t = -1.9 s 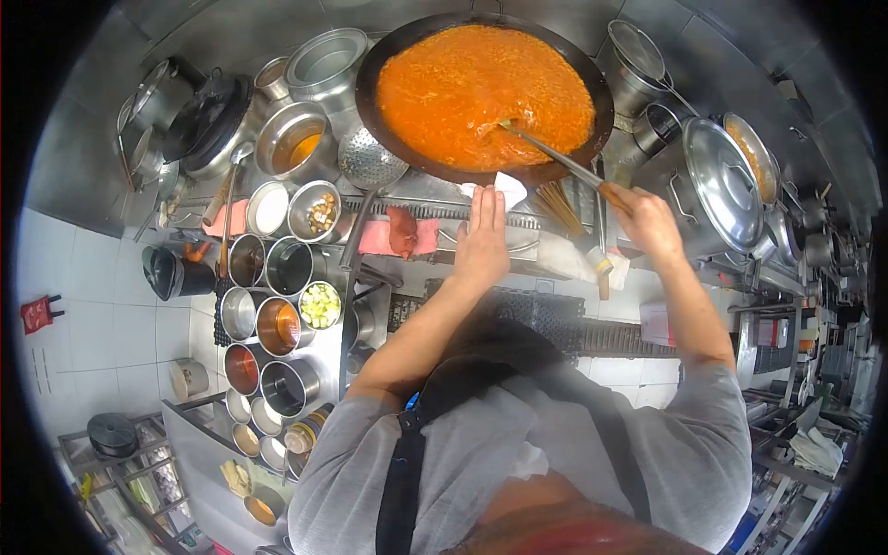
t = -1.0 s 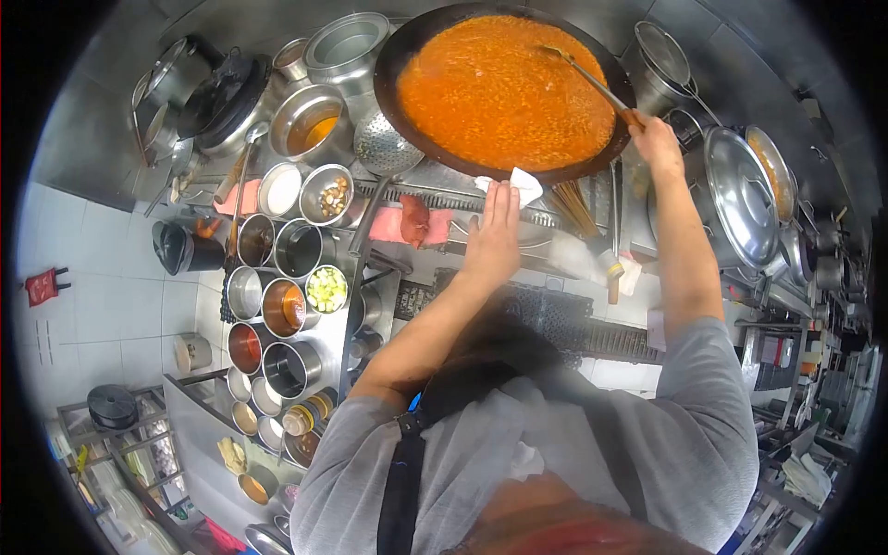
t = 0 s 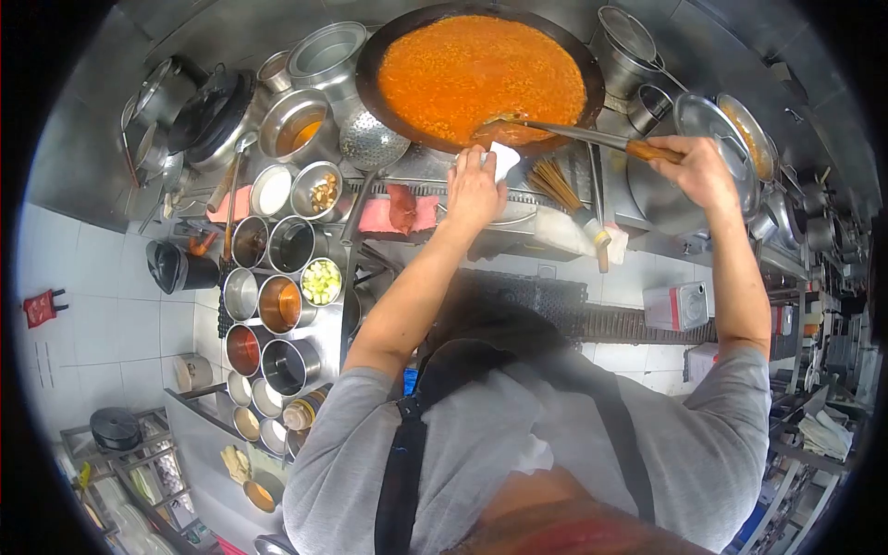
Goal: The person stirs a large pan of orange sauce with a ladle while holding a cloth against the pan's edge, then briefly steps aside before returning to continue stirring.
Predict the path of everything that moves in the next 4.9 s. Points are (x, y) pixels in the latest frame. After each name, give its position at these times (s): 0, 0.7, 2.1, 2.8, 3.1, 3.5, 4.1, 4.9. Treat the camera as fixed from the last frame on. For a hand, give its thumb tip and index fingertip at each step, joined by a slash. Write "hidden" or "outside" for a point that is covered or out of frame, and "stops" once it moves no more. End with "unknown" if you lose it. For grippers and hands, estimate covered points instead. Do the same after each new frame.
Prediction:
long metal ladle with wooden handle: (583, 135) (562, 117) (528, 135) (536, 142) (527, 137) stops
left hand: (498, 182)/(491, 147) (483, 167)/(483, 146) (479, 173)/(492, 160) (489, 170)/(494, 155) (488, 174)/(488, 147) (488, 148)/(487, 127) (487, 168)/(493, 158) (496, 171)/(496, 158)
right hand: (659, 159)/(656, 137) (604, 135)/(599, 116) (550, 193)/(551, 172) (551, 194)/(552, 174) (508, 169)/(501, 155) (507, 163)/(499, 151) (509, 168)/(502, 153) (512, 166)/(506, 157)

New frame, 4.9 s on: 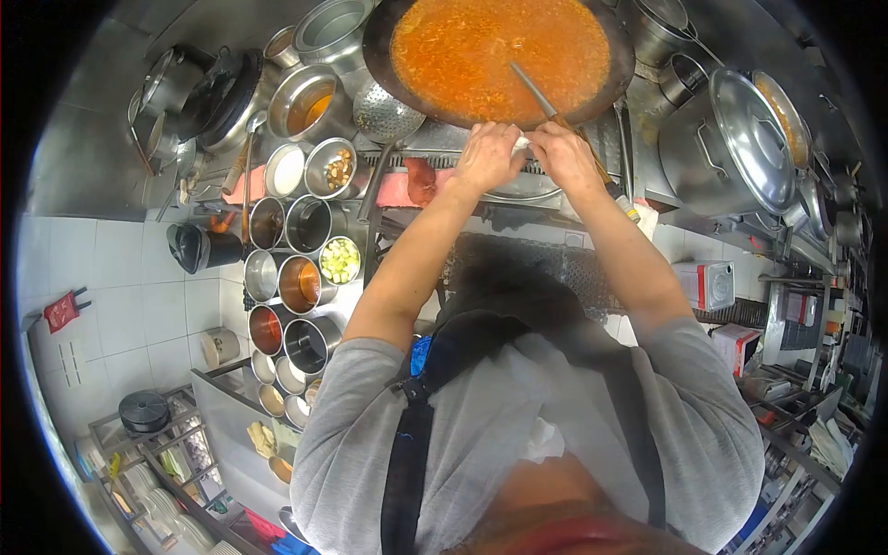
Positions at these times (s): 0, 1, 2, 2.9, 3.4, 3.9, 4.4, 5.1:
long metal ladle with wooden handle: (549, 111) (542, 43) (627, 113) (531, 34) (607, 43) (595, 94) (537, 57) (634, 42)
left hand: (518, 147)/(517, 134) (503, 144)/(508, 128) (480, 119)/(471, 92) (198, 197)/(220, 215) (282, 146)/(286, 163) (370, 126)/(352, 99) (429, 140)/(409, 104) (526, 176)/(512, 127)
right hand: (535, 143)/(528, 133) (571, 65)/(564, 58) (692, 158)/(683, 129) (562, 52)/(560, 42) (662, 70)/(655, 53) (656, 130)/(647, 106) (569, 82)/(561, 69) (683, 67)/(680, 56)

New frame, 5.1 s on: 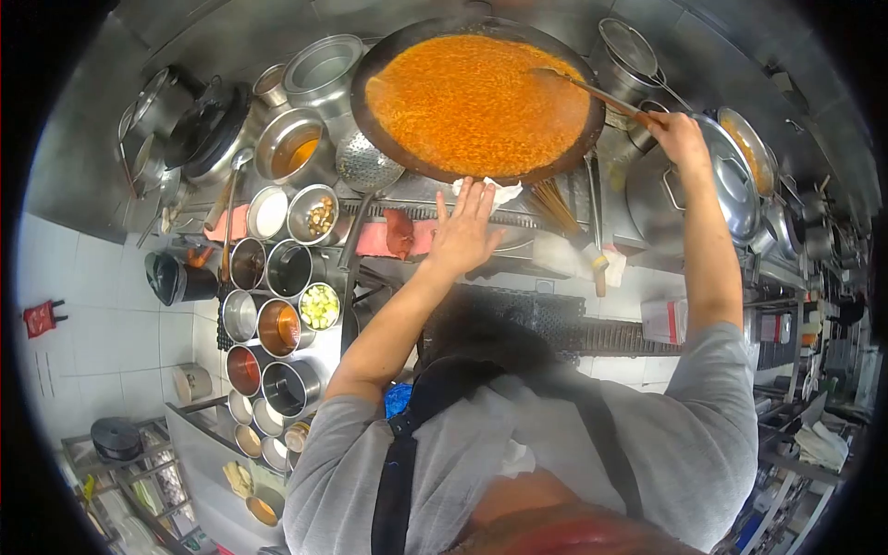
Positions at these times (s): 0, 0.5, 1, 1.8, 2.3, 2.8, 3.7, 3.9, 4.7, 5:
long metal ladle with wooden handle: (605, 97) (617, 166) (539, 129) (576, 88) (630, 155) (536, 156) (584, 88) (626, 119) (519, 149) (481, 115)
left hand: (501, 229)/(489, 182) (495, 231)/(490, 181) (493, 232)/(491, 180) (486, 226)/(486, 183) stops
right hand: (650, 119)/(648, 108) (669, 192)/(659, 174) (587, 159)/(584, 154) (614, 111)/(611, 103) (685, 183)/(687, 166) (589, 189)/(578, 169) (627, 109)/(625, 100) (678, 142)/(680, 129) (587, 183)/(586, 157) (535, 144)/(531, 123)

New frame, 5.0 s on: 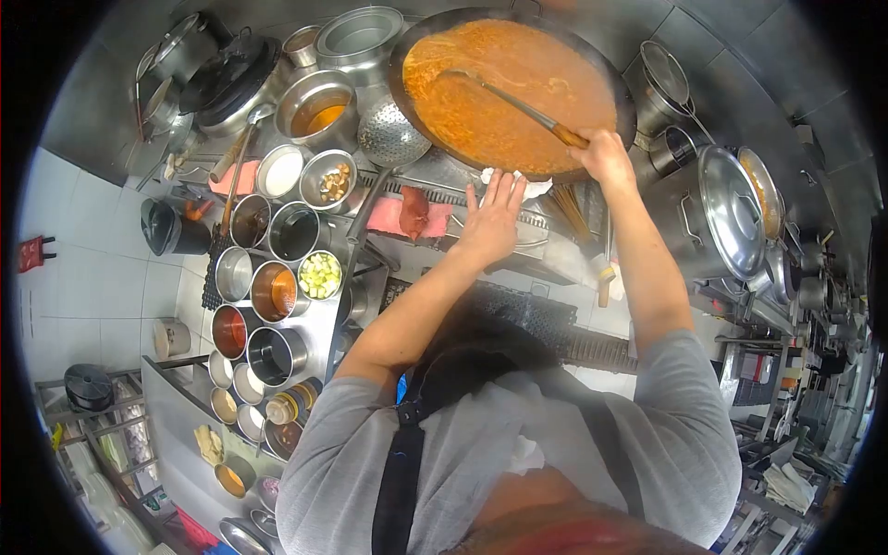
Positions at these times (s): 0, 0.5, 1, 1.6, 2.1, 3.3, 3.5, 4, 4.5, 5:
long metal ladle with wooden handle: (524, 108) (562, 88) (663, 137) (618, 174) (573, 109) (649, 201) (613, 190) (489, 175) (488, 122) (532, 82)
left hand: (507, 217)/(518, 175) (508, 223)/(518, 173) (509, 224)/(518, 172) (512, 224)/(518, 173) (509, 217)/(518, 175) (492, 250)/(493, 225) (530, 263)/(534, 232) (476, 207)/(465, 182) (462, 144)/(450, 128) (515, 96)/(500, 84)
right hand: (572, 147)/(571, 126) (599, 125)/(591, 108) (704, 178)/(705, 159) (673, 223)/(663, 194) (615, 140)/(611, 131) (716, 261)/(718, 232) (676, 242)/(674, 215) (539, 263)/(535, 229) (604, 336)/(606, 327) (624, 349)/(621, 348)

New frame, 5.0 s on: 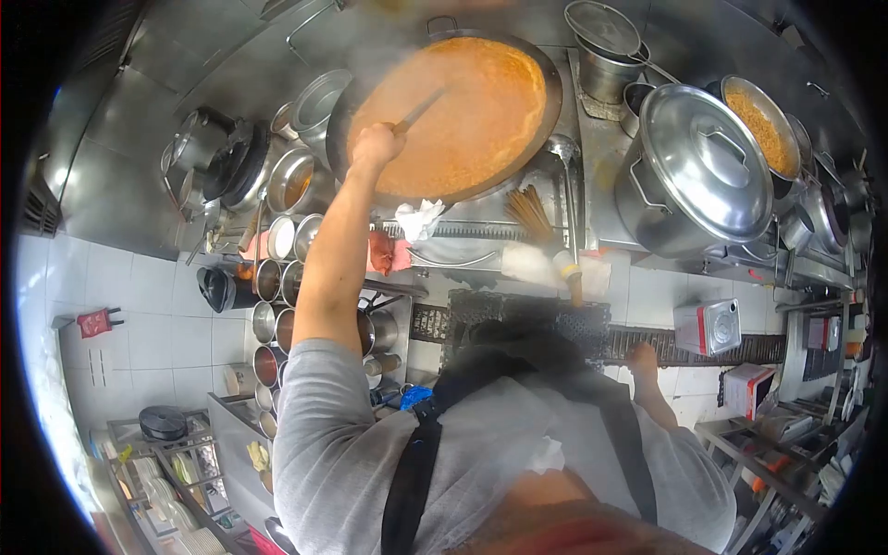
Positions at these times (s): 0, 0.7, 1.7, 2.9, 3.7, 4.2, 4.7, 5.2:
long metal ladle with wooden handle: (416, 112) (326, 214) (390, 158) (333, 214) (394, 162) (418, 102) (339, 160) (349, 225)
left hand: (400, 134)/(391, 127) (261, 281)/(254, 258) (373, 187)/(368, 171) (277, 275)/(273, 249) (378, 190)/(372, 175) (399, 123)/(392, 116) (274, 220)/(272, 200) (300, 278)/(298, 258)
right hand: (628, 349)/(627, 347) (629, 324)/(630, 325) (636, 335)/(633, 334) (627, 331)/(626, 330) (636, 342)/(634, 343) (631, 351)/(630, 354) (629, 333)/(630, 335) (632, 318)/(631, 321)

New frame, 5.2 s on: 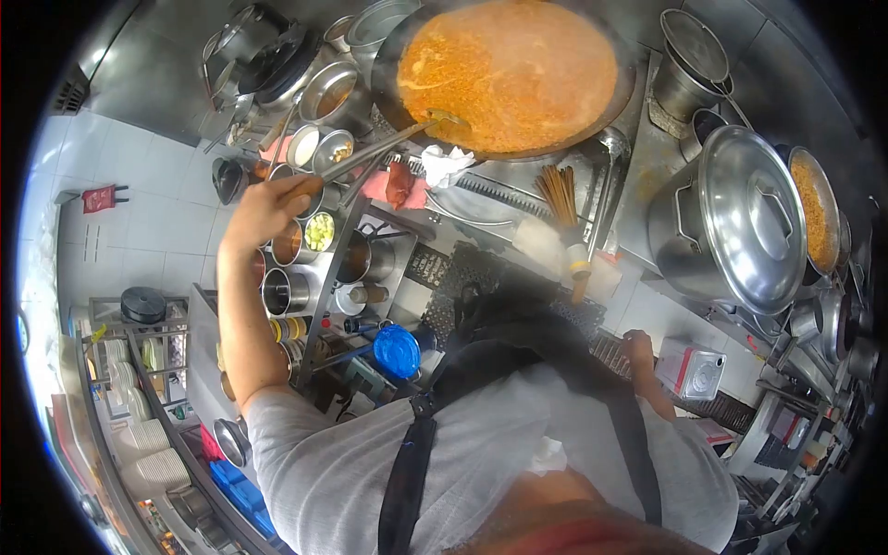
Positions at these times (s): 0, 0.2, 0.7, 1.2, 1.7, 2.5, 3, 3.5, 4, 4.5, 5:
long metal ladle with wooden handle: (369, 153) (395, 136) (459, 76) (506, 53) (510, 99) (441, 99) (505, 54) (517, 91) (420, 146) (436, 95) (501, 72)
left hand: (303, 196)/(307, 174) (349, 169)/(351, 149) (431, 100)/(432, 86) (476, 71)/(471, 58) (455, 123)/(458, 100) (413, 126)/(409, 116) (480, 75)/(478, 59) (473, 119)/(472, 98) (375, 177)/(380, 157) (411, 117)/(410, 104) (480, 93)/(476, 84)
right hand: (623, 334)/(622, 336) (624, 339)/(622, 342) (619, 356)/(615, 357) (615, 368)/(611, 371) (617, 365)/(614, 364) (624, 350)/(623, 351) (611, 367)/(609, 367) (615, 361)/(611, 361) (620, 344)/(621, 345) (620, 352)/(620, 354) (618, 361)/(618, 362)

